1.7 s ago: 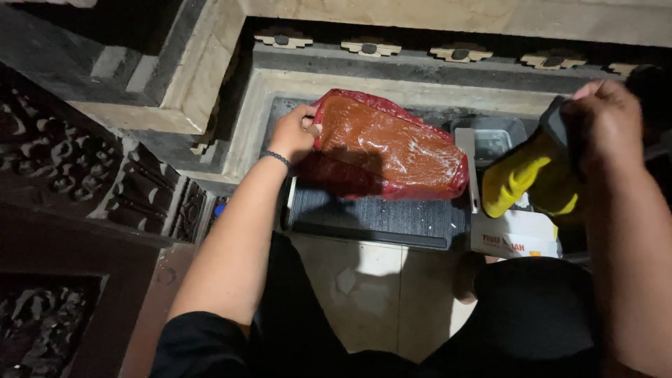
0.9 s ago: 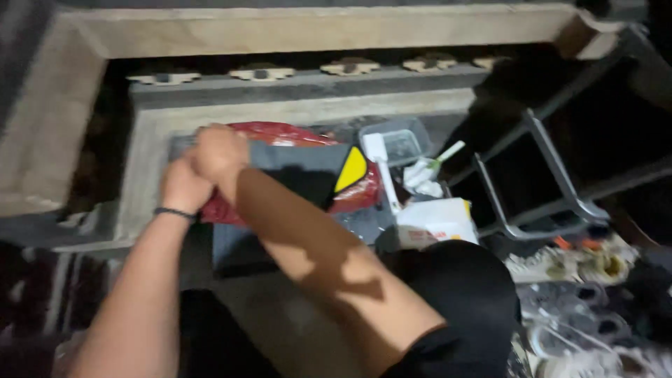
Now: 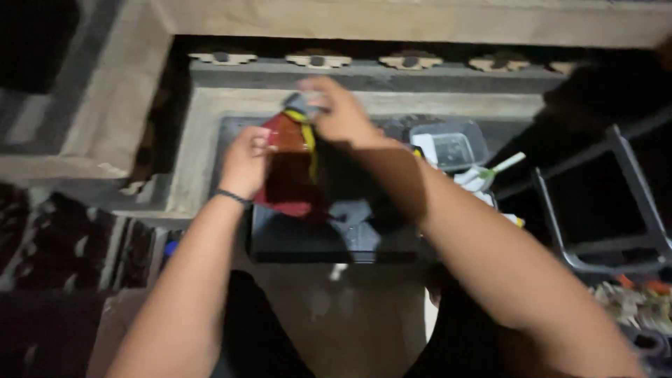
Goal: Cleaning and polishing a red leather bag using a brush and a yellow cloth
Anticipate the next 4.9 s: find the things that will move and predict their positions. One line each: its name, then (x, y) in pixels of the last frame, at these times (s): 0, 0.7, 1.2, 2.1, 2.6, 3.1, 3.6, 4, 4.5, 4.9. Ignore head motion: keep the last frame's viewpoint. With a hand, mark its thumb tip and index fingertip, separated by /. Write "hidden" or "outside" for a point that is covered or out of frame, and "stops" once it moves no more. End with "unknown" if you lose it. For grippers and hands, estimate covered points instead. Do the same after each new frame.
red and brown leather bag: (299, 163) (319, 166) (313, 163) (314, 159) (311, 165) (311, 162) (386, 165) (388, 163) (388, 164) (372, 162)
yellow and grey cloth: (341, 168) (421, 143) (355, 172) (343, 188) (347, 186) (344, 185) (326, 191) (332, 191) (333, 194) (327, 198)
left hand: (267, 147)/(270, 136) (284, 142)/(279, 129) (294, 139)/(297, 130) (296, 146)/(296, 134) (301, 143)/(294, 134) (297, 143)/(292, 135) (298, 144)/(295, 134) (302, 144)/(301, 136) (302, 148)/(300, 130) (295, 147)/(299, 126)
right hand: (312, 118)/(300, 87) (450, 88)/(453, 45) (354, 96)/(355, 71) (339, 137)/(343, 138) (359, 123)/(348, 119) (350, 127)/(354, 117) (311, 137)/(311, 128) (313, 133)/(314, 130) (308, 140)/(309, 125) (300, 154)/(299, 143)

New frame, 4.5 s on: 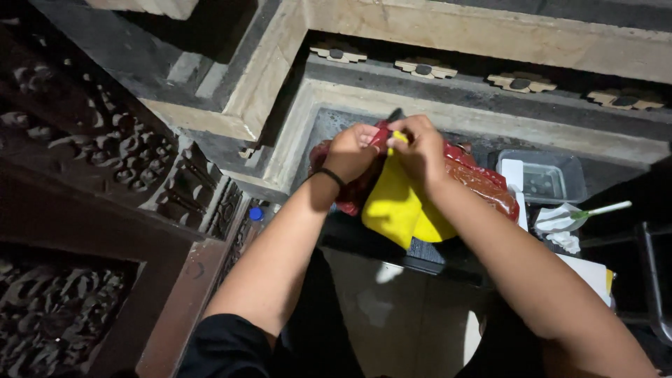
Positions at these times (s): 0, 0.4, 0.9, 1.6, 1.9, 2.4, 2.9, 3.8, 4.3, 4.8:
red and brown leather bag: (462, 176) (445, 172) (460, 177) (457, 167) (424, 152) (432, 144) (469, 181) (395, 165) (445, 174) (448, 172)
yellow and grey cloth: (401, 197) (394, 199) (399, 195) (396, 197) (400, 197) (406, 191) (400, 194) (424, 200) (411, 198) (420, 200)
left hand: (379, 149)/(379, 132) (372, 147)/(378, 128) (376, 148)/(382, 129) (362, 142)/(370, 138) (385, 145)/(372, 129) (385, 136)/(374, 136) (387, 138)/(385, 132) (375, 134)/(373, 126) (375, 143)/(378, 137) (374, 139)/(375, 135)
right hand: (387, 142)/(391, 128) (378, 154)/(379, 144) (401, 136)/(396, 123) (391, 163)/(392, 141) (418, 181)/(420, 172) (432, 164)/(442, 159) (401, 161)/(409, 149) (445, 158)/(450, 146) (386, 164)/(386, 169) (396, 198)/(404, 162)

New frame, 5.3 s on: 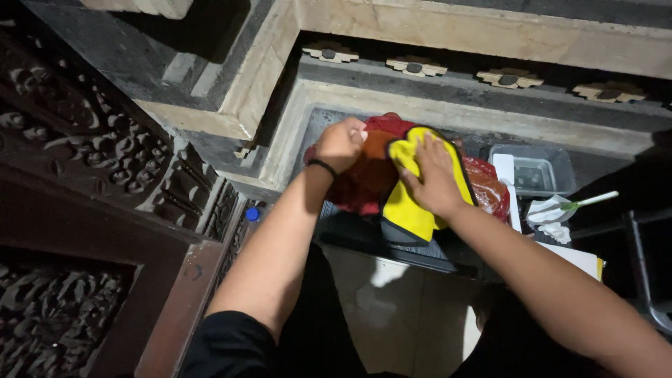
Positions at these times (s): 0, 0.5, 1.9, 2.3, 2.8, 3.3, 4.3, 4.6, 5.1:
yellow and grey cloth: (425, 184) (421, 188) (433, 196) (443, 196) (447, 196) (438, 191) stops
right hand: (401, 171)/(417, 138) (399, 173)/(407, 151) (429, 150)/(433, 141) (440, 158)/(444, 154) (430, 148)/(439, 154) (423, 152)/(422, 147) (431, 157)/(432, 153) (434, 145)/(445, 154) (441, 149)/(454, 160)

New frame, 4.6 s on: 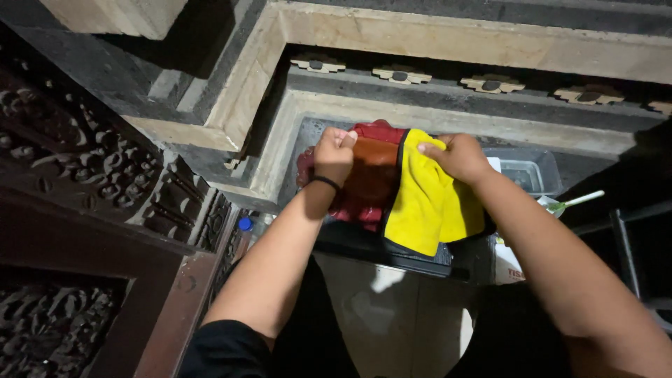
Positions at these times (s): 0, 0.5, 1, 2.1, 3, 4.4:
red and brown leather bag: (378, 170) (381, 172) (386, 172) (401, 179) (402, 179) (407, 183)
yellow and grey cloth: (433, 194) (433, 196) (436, 200) (397, 302) stops
left hand: (354, 135)/(347, 138) (350, 133)/(346, 138) (351, 132)/(347, 136) (353, 133)/(347, 137) (354, 132)/(348, 136) (354, 148)/(349, 147)
right hand: (423, 150)/(434, 158) (430, 154)/(442, 164) (444, 171)/(453, 174) (477, 203)/(483, 194) (421, 243)/(420, 239) (424, 239)/(419, 238)

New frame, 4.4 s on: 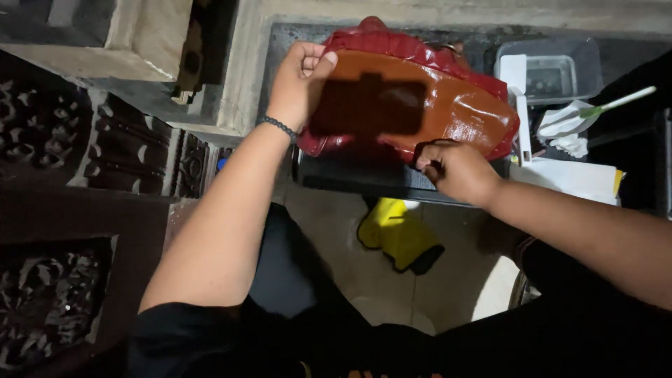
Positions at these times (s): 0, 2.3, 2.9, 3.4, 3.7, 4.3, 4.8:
red and brown leather bag: (404, 100) (413, 122) (298, 103) (385, 114) (385, 114) (385, 114) (362, 103)
yellow and grey cloth: (399, 236) (419, 209) (460, 113) (443, 96) (449, 95) (442, 134) (431, 124)
left hand: (332, 58)/(326, 56) (333, 93)/(324, 81) (391, 76)/(389, 58) (419, 41)/(420, 36) outside (416, 77)/(411, 81) (352, 66)/(354, 46)
right hand: (427, 168)/(420, 167) (439, 188)/(426, 181) (589, 21)/(599, 42) (488, 21)/(502, 12) (492, 66)/(498, 24) (426, 118)/(443, 65) (458, 99)/(462, 80)

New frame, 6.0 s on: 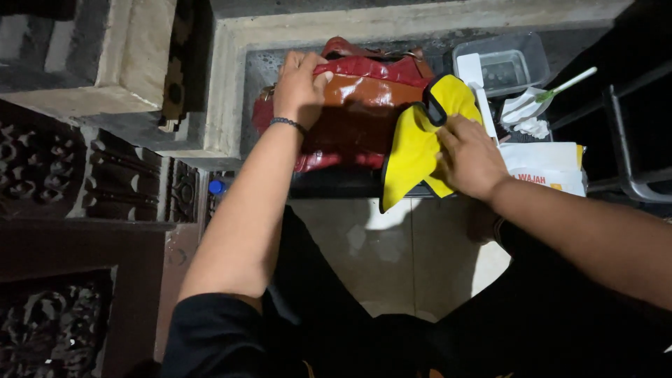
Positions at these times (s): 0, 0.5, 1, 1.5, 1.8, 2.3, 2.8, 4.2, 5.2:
red and brown leather bag: (357, 110) (350, 110) (364, 111) (353, 113) (349, 115) (402, 112) (394, 108) (389, 100) (399, 98)
yellow and grey cloth: (428, 139) (420, 130) (449, 152) (432, 126) (429, 125) (343, 97) (361, 124) (347, 134) (362, 133)
left hand: (325, 74)/(324, 70) (323, 73)/(321, 66) (323, 73)/(321, 70) (325, 76)/(323, 70) (328, 79)/(318, 60) (311, 91)/(309, 72) (303, 77)/(296, 68) (311, 73)/(311, 72) (323, 84)/(310, 77)
right hand: (437, 160)/(439, 137) (398, 150)/(399, 107) (466, 142)/(457, 131) (423, 149)/(426, 120) (436, 117)/(440, 119) (322, 124)/(316, 88) (346, 160)/(343, 150) (323, 143)/(320, 123) (327, 110)/(328, 109)

